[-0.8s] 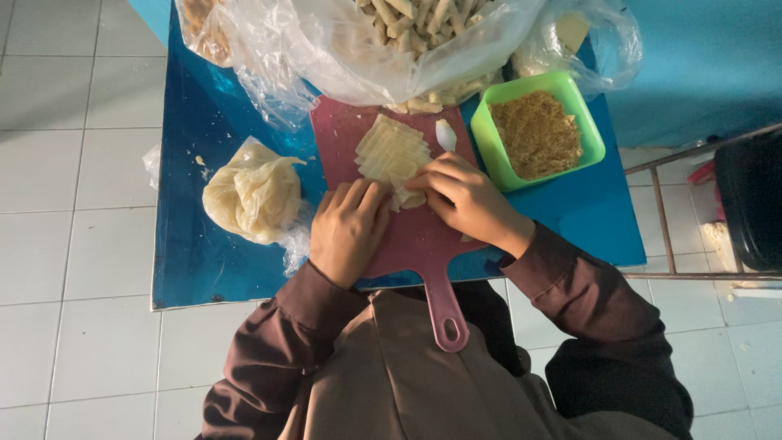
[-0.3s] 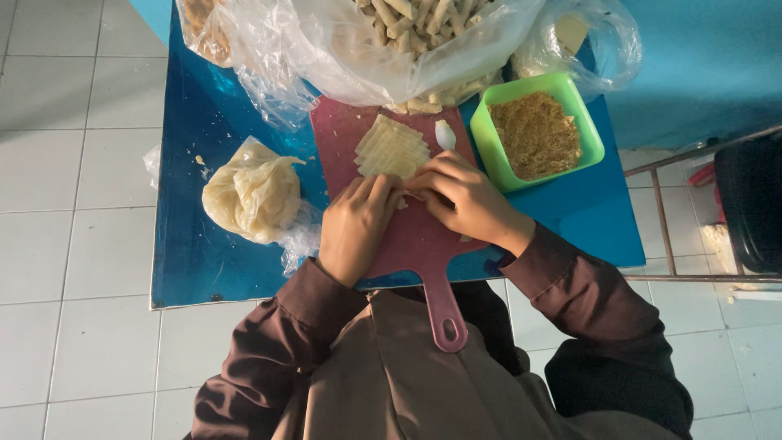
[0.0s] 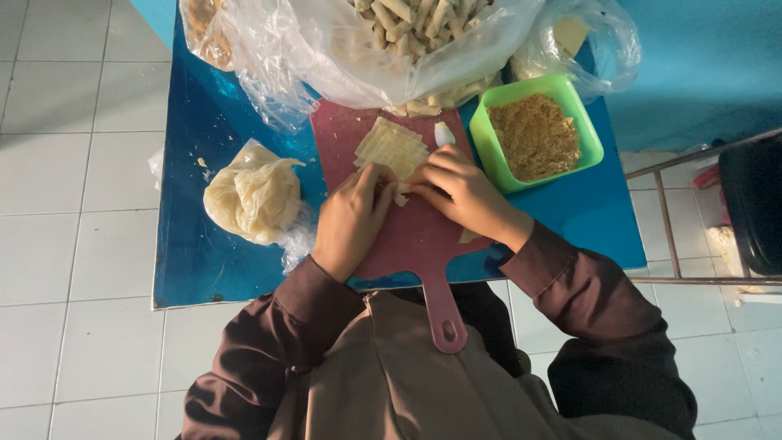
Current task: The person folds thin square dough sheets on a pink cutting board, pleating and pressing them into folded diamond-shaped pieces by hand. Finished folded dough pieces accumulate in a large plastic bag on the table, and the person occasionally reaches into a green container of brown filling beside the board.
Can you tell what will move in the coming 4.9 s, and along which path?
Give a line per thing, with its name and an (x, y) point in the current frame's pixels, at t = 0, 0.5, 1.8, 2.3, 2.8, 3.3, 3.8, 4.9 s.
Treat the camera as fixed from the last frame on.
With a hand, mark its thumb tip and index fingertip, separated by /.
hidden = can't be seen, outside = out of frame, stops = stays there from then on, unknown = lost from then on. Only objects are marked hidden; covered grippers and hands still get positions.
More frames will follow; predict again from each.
left hand: (393, 186)/(386, 178) (392, 184)/(391, 177) (395, 204)/(409, 177) (403, 204)/(404, 189) (406, 196)/(413, 175) (407, 204)/(423, 180) (407, 210)/(420, 187) (395, 193)/(404, 175)
right hand: (412, 193)/(411, 182) (416, 182)/(414, 174) (415, 183)/(411, 176) (415, 182)/(414, 175) (413, 182)/(411, 174) (417, 175)/(416, 167) (414, 177)/(411, 172) (420, 183)/(418, 170)

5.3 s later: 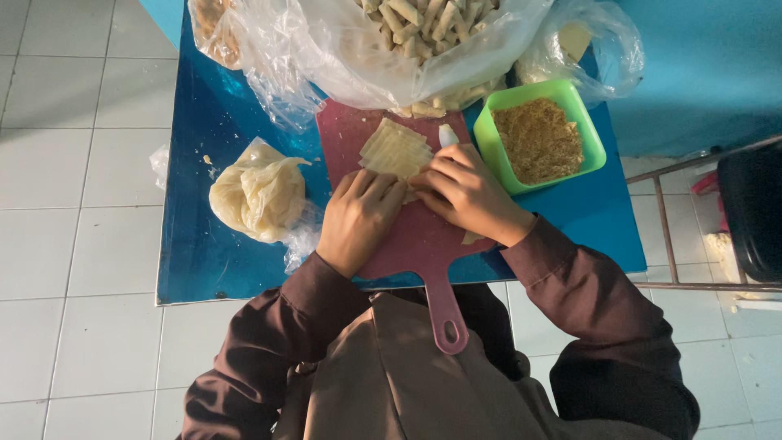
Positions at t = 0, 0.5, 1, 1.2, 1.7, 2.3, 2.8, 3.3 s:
thin dough wrapper roll: (409, 192) (413, 191) (411, 189) (411, 189) (413, 185) (416, 168) (425, 143) (460, 33)
left hand: (398, 200)/(402, 186) (405, 187)/(402, 177) (399, 189)/(403, 173) (401, 191)/(401, 170) (397, 190)/(399, 165) (406, 184)/(406, 149) (400, 179)/(387, 126) (404, 180)/(391, 135)
right hand: (422, 195)/(416, 182) (424, 187)/(420, 177) (425, 179)/(422, 172) (423, 184)/(419, 172) (427, 179)/(417, 166) (434, 173)/(413, 145) (421, 147)/(423, 134) (492, 68)/(490, 32)

